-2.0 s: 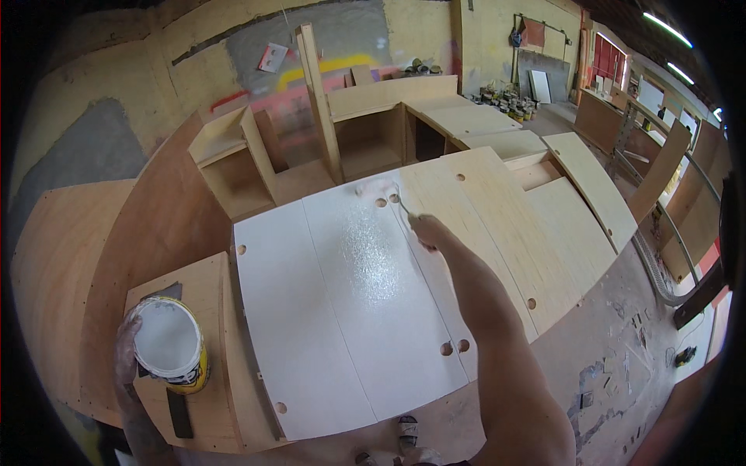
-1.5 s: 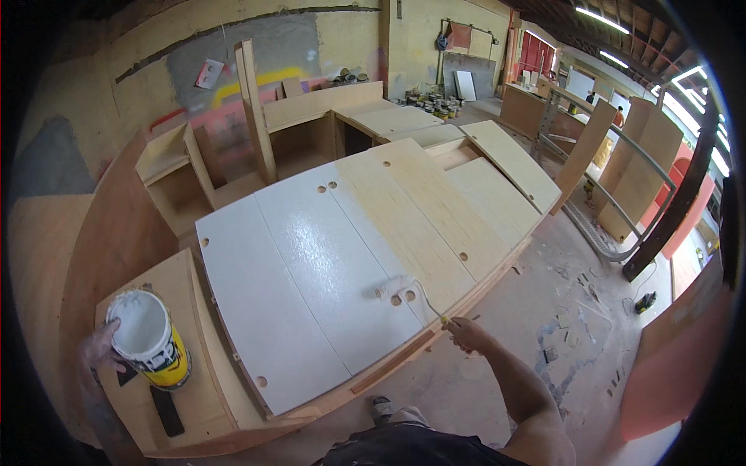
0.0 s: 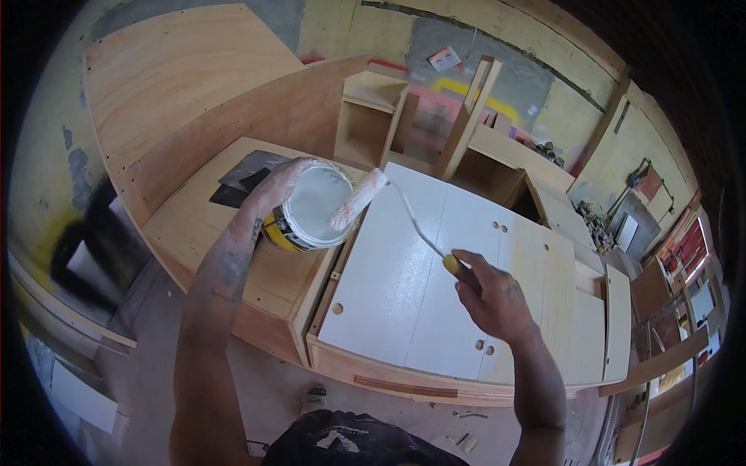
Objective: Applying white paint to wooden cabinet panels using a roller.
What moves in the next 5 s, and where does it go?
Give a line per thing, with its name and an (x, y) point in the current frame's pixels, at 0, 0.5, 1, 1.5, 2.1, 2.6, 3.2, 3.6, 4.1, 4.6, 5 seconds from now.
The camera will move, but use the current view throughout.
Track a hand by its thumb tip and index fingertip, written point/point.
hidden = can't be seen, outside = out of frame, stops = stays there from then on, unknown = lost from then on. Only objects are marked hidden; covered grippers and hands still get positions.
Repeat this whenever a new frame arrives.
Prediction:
paint roller with yellow handle: (413, 221) (350, 212) (347, 205) (355, 214) (369, 199) (365, 214) (379, 203) (379, 201) (376, 208) (400, 226) (373, 233)
yellow and green can of white paint: (309, 209) (317, 213) (323, 218) (325, 221) (332, 214) (329, 215) (324, 213) (332, 217) (334, 215) (328, 208) (316, 208)
left hand: (300, 170)/(310, 166) (303, 167)/(320, 171) (310, 171)/(326, 174) (315, 174)/(328, 176) (324, 170)/(339, 170) (328, 167)/(339, 172) (321, 170)/(333, 171) (331, 170)/(339, 173) (333, 169)/(341, 173) (331, 162)/(340, 166) (310, 159)/(323, 163)
right hand: (463, 284)/(460, 257) (391, 211)/(384, 206) (386, 204)/(378, 198) (390, 210)/(384, 204) (397, 204)/(392, 200) (395, 219)/(392, 214) (426, 205)/(412, 195) (427, 205)/(416, 189) (415, 221)/(406, 205) (458, 258)/(448, 245) (428, 269)/(409, 269)

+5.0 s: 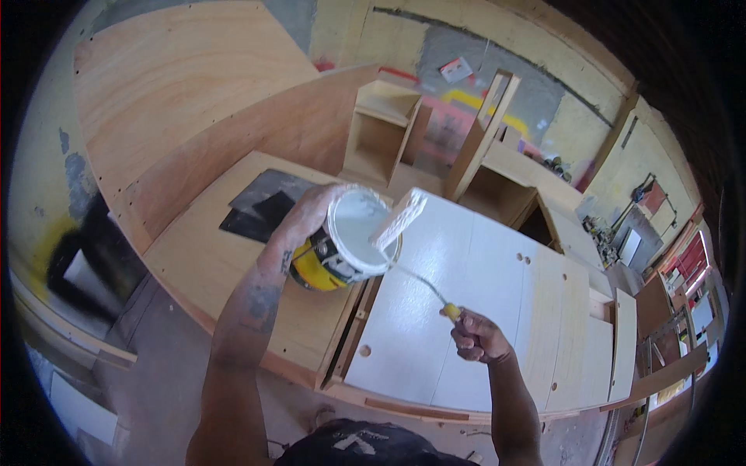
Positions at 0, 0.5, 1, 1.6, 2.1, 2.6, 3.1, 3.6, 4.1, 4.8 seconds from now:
paint roller with yellow handle: (410, 273) (387, 252) (399, 255) (545, 377) (536, 305) (531, 334) (549, 275) (519, 391) (526, 368) (540, 411)
yellow and green can of white paint: (345, 240) (330, 245) stops
left hand: (343, 187)/(357, 191) (296, 194)/(312, 193) (283, 205)/(301, 200) (308, 324)/(303, 304) (293, 319)/(290, 316) (304, 319)/(299, 317) (303, 322)/(298, 320) (302, 314)/(296, 313) (306, 311)/(299, 306) (309, 312)/(301, 307)
right hand: (469, 315)/(446, 312) (444, 305)/(420, 298) (453, 321)/(430, 309) (530, 418)/(532, 412) (531, 329)/(529, 327) (528, 359)/(527, 355) (536, 296)/(534, 294) (513, 424)/(514, 419) (518, 408)/(519, 401) (553, 436)/(554, 437)

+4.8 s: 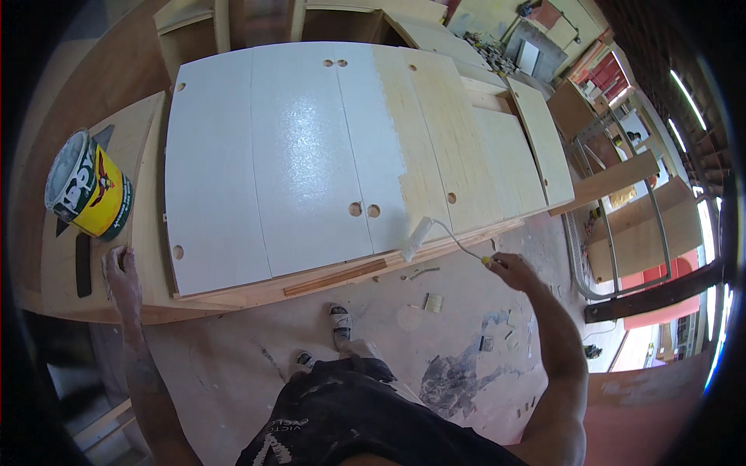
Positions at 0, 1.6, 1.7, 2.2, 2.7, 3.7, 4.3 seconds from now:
paint roller with yellow handle: (452, 236) (428, 84) (395, 61) (428, 204) (391, 51) (457, 201) (419, 82)
left hand: (126, 252)/(122, 252) (132, 255)/(129, 256) (113, 274)/(111, 275) (122, 263)/(118, 265) (118, 269)/(115, 272) (118, 262)/(115, 263) (115, 274)/(109, 274)
right hand: (485, 265)/(489, 265) (432, 110)/(433, 121) (398, 78)/(396, 91) (451, 242)/(448, 239) (396, 75)/(397, 74) (471, 239)/(471, 234) (429, 103)/(431, 100)

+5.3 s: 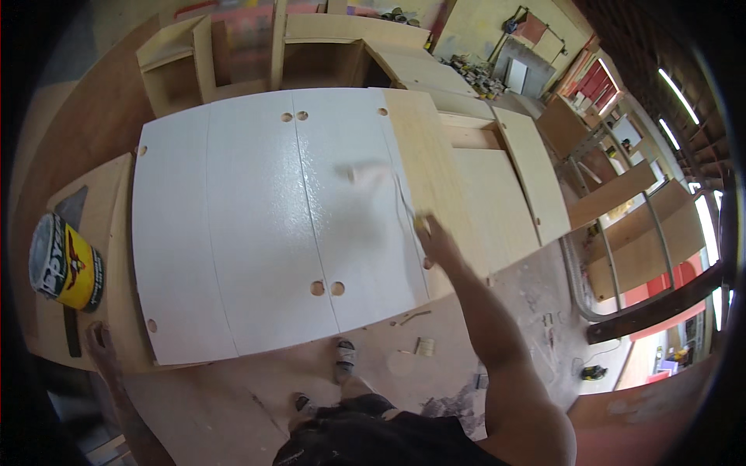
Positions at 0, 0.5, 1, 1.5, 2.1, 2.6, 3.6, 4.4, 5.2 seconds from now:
paint roller with yellow handle: (400, 196) (482, 280) (417, 271) (419, 279) (421, 306) (403, 252) (323, 99) (383, 340) (416, 215)
left hand: (104, 327)/(99, 323) (103, 322)/(99, 320) (99, 330)/(94, 324) (96, 329)/(93, 324) (105, 326)/(101, 323) (113, 319)/(106, 317) (112, 334)/(107, 334) (111, 317)/(107, 315) (136, 400)/(134, 397)
right hand: (417, 226)/(419, 224) (515, 311)/(516, 305) (463, 279)/(455, 266) (471, 283)/(465, 272) (435, 346)/(437, 349) (405, 299)/(409, 298) (330, 118)/(330, 131) (408, 384)/(401, 388) (432, 267)/(427, 260)

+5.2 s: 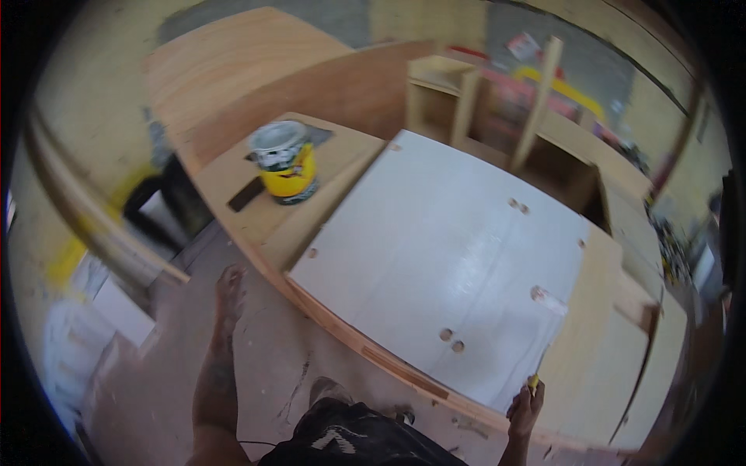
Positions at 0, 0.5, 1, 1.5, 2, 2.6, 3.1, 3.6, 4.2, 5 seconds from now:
paint roller with yellow handle: (548, 340) (521, 311) (486, 305) (470, 276) (358, 160) (314, 162) (317, 146) (314, 160) (319, 147) (322, 139)
yellow and green can of white paint: (284, 163) (284, 163) (286, 162) (286, 156) (290, 163) (299, 170) (295, 165) (298, 163) (300, 164) (299, 157)
left hand: (242, 271)/(242, 269) (256, 181)/(257, 183) (266, 158)/(273, 182) (262, 148)/(262, 167) (275, 177)/(269, 190) (286, 189)/(282, 193) (282, 183)/(276, 190) (286, 181)/(279, 189) (287, 179)/(283, 188) (286, 162)/(284, 172)
right hand: (526, 388)/(527, 381) (495, 365)/(502, 355) (457, 368)/(468, 358) (451, 338)/(457, 326) (400, 213)/(398, 189) (331, 152)/(335, 150) (337, 137)/(340, 134) (334, 153)/(336, 149) (338, 147)/(342, 141) (349, 128)/(355, 125)

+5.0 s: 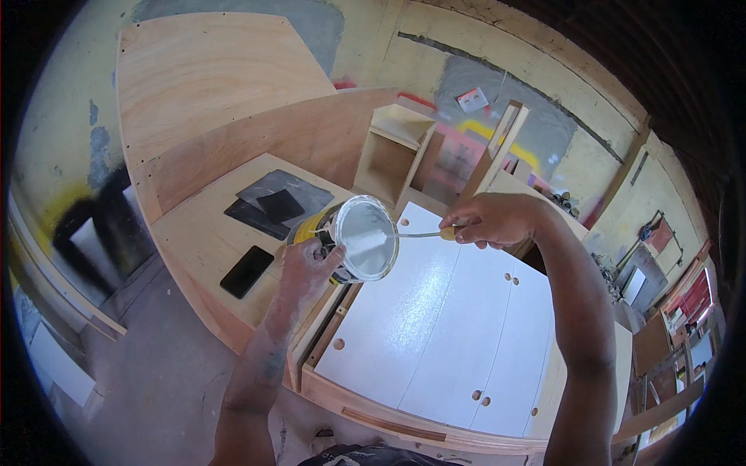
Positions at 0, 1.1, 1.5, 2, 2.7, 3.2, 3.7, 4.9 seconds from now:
paint roller with yellow handle: (410, 235) (433, 263) (569, 398) (566, 363) (566, 373) (556, 404) (554, 403) (562, 326)
yellow and green can of white paint: (350, 240) (292, 226) (283, 228) (348, 252) stops
left hand: (344, 249)/(330, 257) (268, 217)/(270, 226) (246, 228)/(238, 203) (271, 357)/(273, 350) (394, 459)/(388, 458) (548, 355)/(544, 354) (532, 329)/(530, 329) outside
right hand: (461, 238)/(449, 227) (482, 334)/(457, 321) (560, 437)/(560, 428) (558, 390)/(564, 383) (563, 403)/(562, 395) (552, 439)/(552, 430) (556, 441)/(556, 430) (557, 352)/(557, 344)

